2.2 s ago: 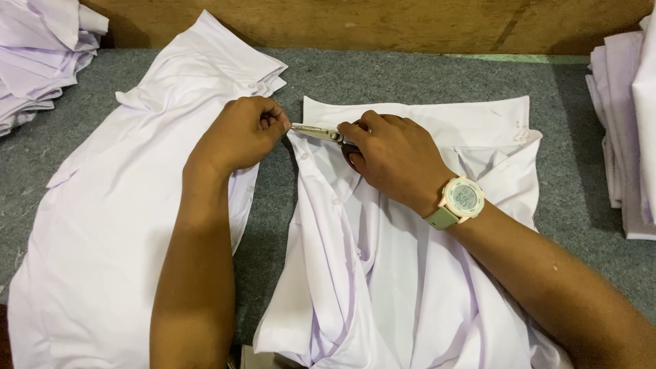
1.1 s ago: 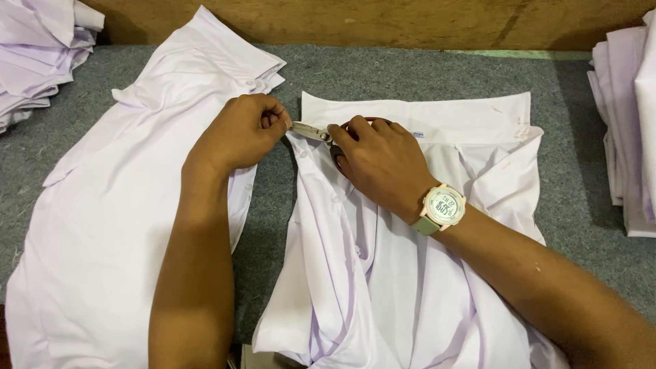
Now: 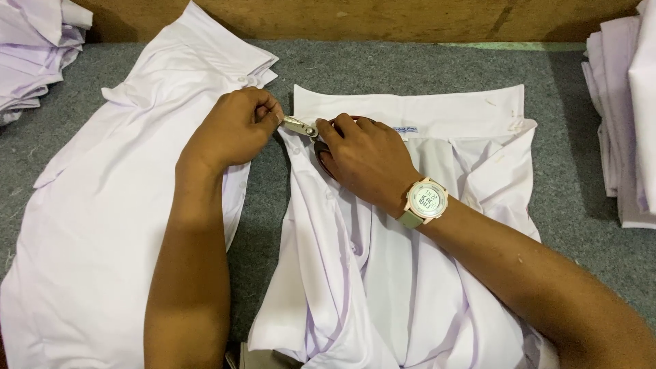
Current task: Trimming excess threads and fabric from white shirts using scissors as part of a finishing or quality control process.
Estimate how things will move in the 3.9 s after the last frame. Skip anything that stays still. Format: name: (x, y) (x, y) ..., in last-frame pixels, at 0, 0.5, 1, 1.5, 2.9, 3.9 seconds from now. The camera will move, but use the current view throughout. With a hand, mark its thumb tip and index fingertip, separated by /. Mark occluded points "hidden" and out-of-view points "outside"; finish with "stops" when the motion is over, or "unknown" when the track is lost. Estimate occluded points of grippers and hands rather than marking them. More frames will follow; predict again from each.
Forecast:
scissors with dark red handles: (316, 134) (314, 134) (313, 134) (335, 108) (415, 45) (514, 71)
white collared shirt with chest badge: (397, 246) (397, 246) (398, 246) (398, 246) (386, 235) (389, 239)
left hand: (273, 119)/(278, 123) (274, 119)/(278, 123) (258, 102)/(267, 103) (270, 108)/(276, 109) (252, 109)/(258, 94) (329, 127)/(327, 95)
right hand: (326, 153)/(321, 124) (325, 154)/(320, 126) (328, 154)/(320, 127) (342, 132)/(343, 96) (419, 72)/(421, 37) (445, 92)/(438, 85)

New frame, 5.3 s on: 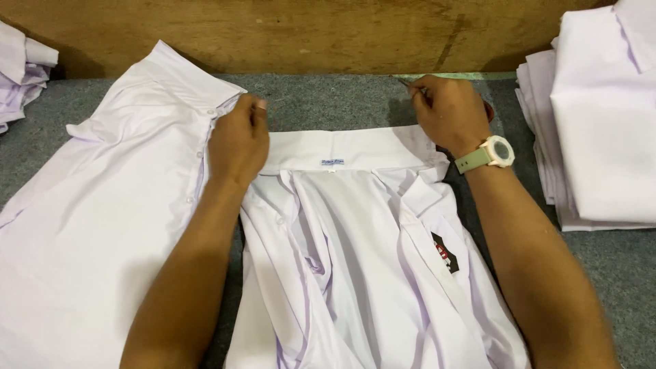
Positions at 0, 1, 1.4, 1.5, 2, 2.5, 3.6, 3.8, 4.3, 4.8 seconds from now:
white collared shirt with chest badge: (359, 256) (352, 243) (359, 252) (359, 250) (360, 252) (359, 253) (365, 256) stops
left hand: (258, 107)/(262, 114) (219, 107)/(215, 105) (292, 131)/(267, 114) (295, 134)/(283, 124) (259, 146)/(245, 115) (321, 161)/(319, 123) (369, 218)/(372, 213) (364, 219)/(369, 218) (352, 181)/(355, 189) (331, 206)/(351, 179)
right hand: (419, 95)/(414, 89) (450, 77)/(464, 80) (424, 141)/(434, 135) (424, 147)/(433, 143) (453, 133)/(461, 102) (417, 151)/(410, 124) (397, 184)/(388, 183) (389, 185)/(383, 183) (375, 198)/(374, 195) (380, 197)/(379, 192)

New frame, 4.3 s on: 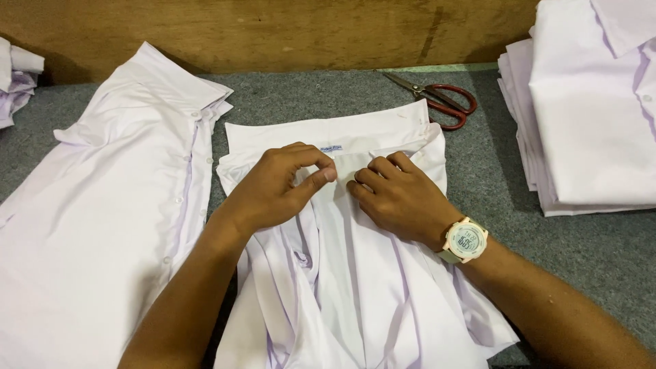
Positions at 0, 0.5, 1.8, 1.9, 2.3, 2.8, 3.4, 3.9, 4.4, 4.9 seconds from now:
white collared shirt with chest badge: (353, 248) (352, 250) (348, 235) (349, 234) (355, 217) (358, 220) (353, 226) (350, 240) stops
left hand: (331, 174)/(335, 181) (312, 198)/(331, 172) (266, 186)/(238, 162) (257, 191)/(246, 164) (206, 162)/(207, 136) (281, 180)/(282, 164) (233, 343)/(240, 334) (228, 338)/(242, 296) (258, 177)/(270, 160) (252, 153)/(258, 151)
right hand: (358, 191)/(357, 187) (363, 189)/(362, 184) (414, 182)/(446, 133) (418, 185)/(428, 139) (475, 144)/(464, 108) (417, 154)/(412, 130) (448, 269)/(422, 261) (492, 316)/(483, 304) (449, 98)/(441, 88) (460, 113)/(460, 96)

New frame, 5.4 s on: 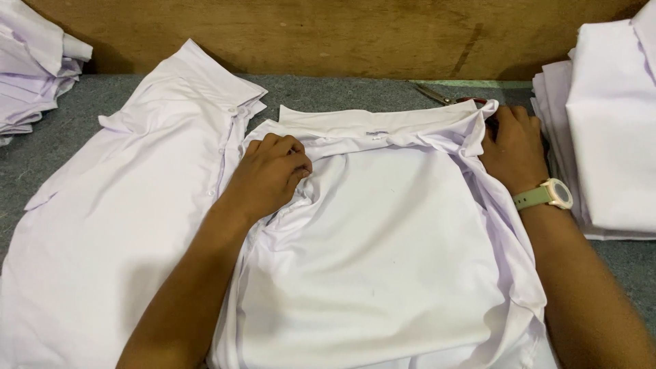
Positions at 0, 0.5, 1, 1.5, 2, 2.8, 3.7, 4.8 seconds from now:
scissors with dark red handles: (455, 101) (455, 101) (455, 101) (455, 108) (523, 63) (295, 238) (292, 240) (284, 237)
white collared shirt with chest badge: (381, 243) (379, 246) (375, 242) (372, 243) (368, 241) (365, 235) stops
left hand: (303, 170)/(307, 171) (362, 266)/(373, 260) (259, 194)/(263, 201) (241, 213)/(253, 231) (242, 208)/(251, 223) (235, 208)/(248, 222) (235, 209)/(250, 223) (250, 212)/(251, 225)
right hand: (484, 127)/(490, 124) (482, 131)/(485, 116) (470, 139)/(474, 111) (474, 132)/(489, 120) (538, 86)/(551, 70) (325, 262)/(323, 226) (315, 262)/(323, 233) (302, 263)/(316, 230)

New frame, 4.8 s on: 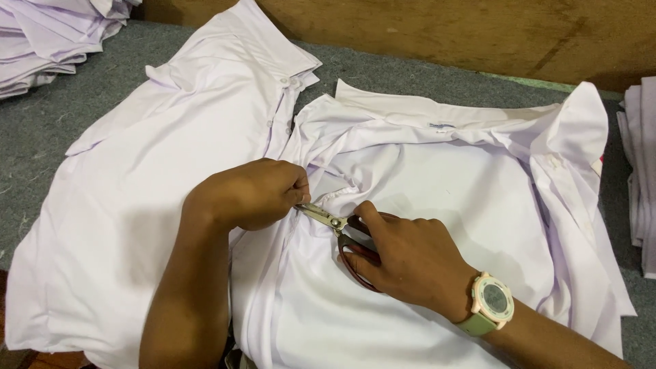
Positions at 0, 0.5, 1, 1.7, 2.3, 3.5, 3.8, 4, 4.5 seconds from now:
scissors with dark red handles: (346, 230) (346, 230) (343, 228) (343, 229) (350, 232) (357, 224) (363, 219) (385, 211) (561, 200)
left hand: (301, 194)/(298, 207) (300, 196)/(297, 210) (298, 195)/(297, 210) (294, 192)/(298, 207) (292, 187)/(304, 201) (208, 364)/(200, 357) outside (211, 351)/(214, 301) (324, 160)/(304, 154)
right hand: (347, 256)/(366, 223) (347, 255)/(364, 224) (342, 253)/(362, 221) (347, 251)/(364, 222) (354, 256)/(370, 222) (363, 250)/(374, 208) (366, 243)/(376, 201) (384, 231)/(409, 193) (545, 213)/(604, 193)

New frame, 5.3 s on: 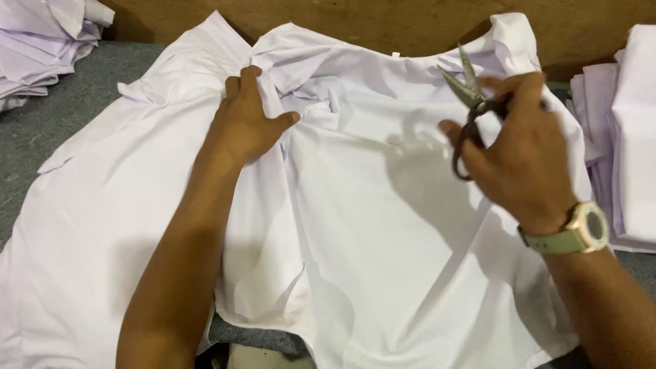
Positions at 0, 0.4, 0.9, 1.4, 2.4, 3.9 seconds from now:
scissors with dark red handles: (482, 113) (391, 189) (396, 182) (396, 182) (395, 183) (559, 248)
white collared shirt with chest badge: (400, 195) (408, 201) (408, 201) (408, 201) (408, 201) (403, 213)
left hand: (292, 114)/(258, 71) (311, 156)/(312, 129) (348, 343)/(349, 351) outside (351, 366)/(349, 361) (234, 317)/(269, 308)
right hand: (448, 130)/(499, 89) (379, 204)/(390, 175) (384, 196)/(400, 172) (385, 198)/(399, 175) (386, 197)/(399, 176) (547, 268)/(589, 246)

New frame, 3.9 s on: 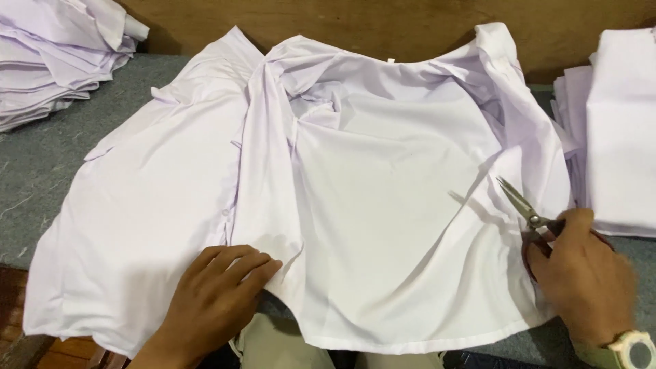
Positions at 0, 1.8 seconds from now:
left hand: (245, 272)/(275, 265) (302, 330)/(316, 309)

